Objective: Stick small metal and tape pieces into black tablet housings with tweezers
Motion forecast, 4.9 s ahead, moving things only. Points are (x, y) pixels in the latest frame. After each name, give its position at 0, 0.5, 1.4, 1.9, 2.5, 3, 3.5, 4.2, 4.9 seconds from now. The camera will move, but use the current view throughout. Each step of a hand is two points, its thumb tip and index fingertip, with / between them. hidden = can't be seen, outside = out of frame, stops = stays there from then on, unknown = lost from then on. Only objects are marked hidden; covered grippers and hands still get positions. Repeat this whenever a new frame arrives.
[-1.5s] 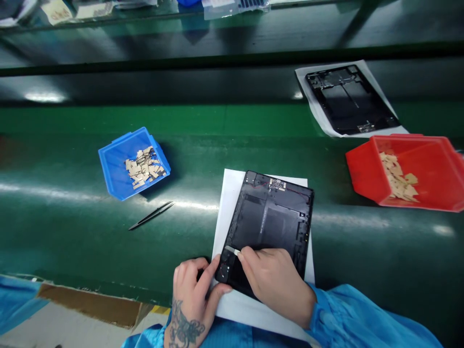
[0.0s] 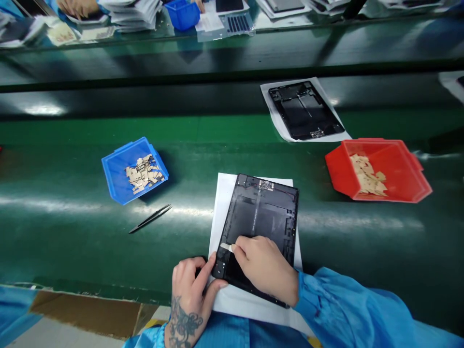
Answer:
right hand: (237, 243)/(241, 257) (236, 248)/(242, 258) (239, 255)/(241, 264) (238, 244)/(243, 258) (238, 246)/(242, 258) (239, 253)/(242, 262) stops

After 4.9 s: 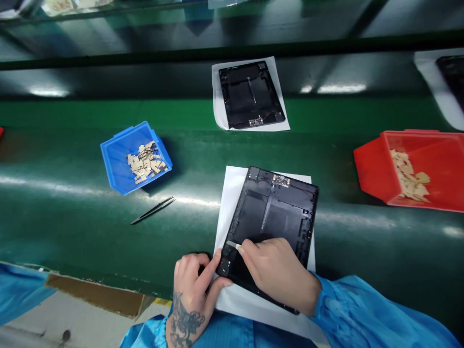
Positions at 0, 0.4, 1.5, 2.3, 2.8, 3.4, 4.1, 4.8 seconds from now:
left hand: (223, 275)/(220, 251) (224, 275)/(220, 252) (224, 275)/(221, 250) (225, 275)/(220, 252) (225, 275)/(220, 253) (225, 274)/(219, 249) (221, 278)/(223, 264) (224, 276)/(223, 262)
right hand: (246, 250)/(252, 263) (243, 245)/(251, 258) (244, 245)/(250, 259) (245, 256)/(245, 267) (242, 255)/(244, 268) (250, 246)/(252, 266) (262, 255)/(244, 249) (258, 257)/(243, 252)

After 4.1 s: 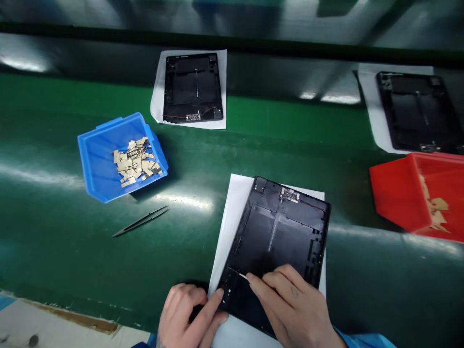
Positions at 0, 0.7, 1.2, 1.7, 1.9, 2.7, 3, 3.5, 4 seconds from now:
left hand: (219, 308)/(221, 291) (222, 306)/(221, 287) (224, 308)/(224, 282) (222, 307)/(226, 282) (221, 307)/(227, 281) (222, 308)/(232, 285) stops
right hand: (270, 286)/(247, 275) (263, 286)/(245, 277) (264, 293)/(246, 284) (273, 301)/(250, 288) (271, 296)/(249, 286) (264, 299)/(243, 277) (260, 303)/(239, 278) (256, 309)/(237, 284) (256, 311)/(238, 286)

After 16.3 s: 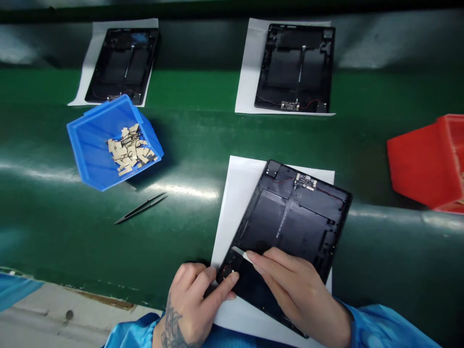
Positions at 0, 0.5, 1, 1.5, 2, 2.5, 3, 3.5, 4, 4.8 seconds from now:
small white-handled blade tool: (242, 253) (241, 254) (251, 255) (242, 261) (238, 262) (239, 259) (238, 259) (240, 257) (237, 259) (241, 253)
right hand: (265, 267)/(244, 255) (264, 268)/(242, 257) (269, 270)/(252, 255) (272, 284)/(251, 268) (263, 282)/(241, 263) (264, 279)/(245, 259) (267, 285)/(244, 263) (271, 285)/(245, 262) (271, 285)/(244, 262) (270, 281)/(245, 258)

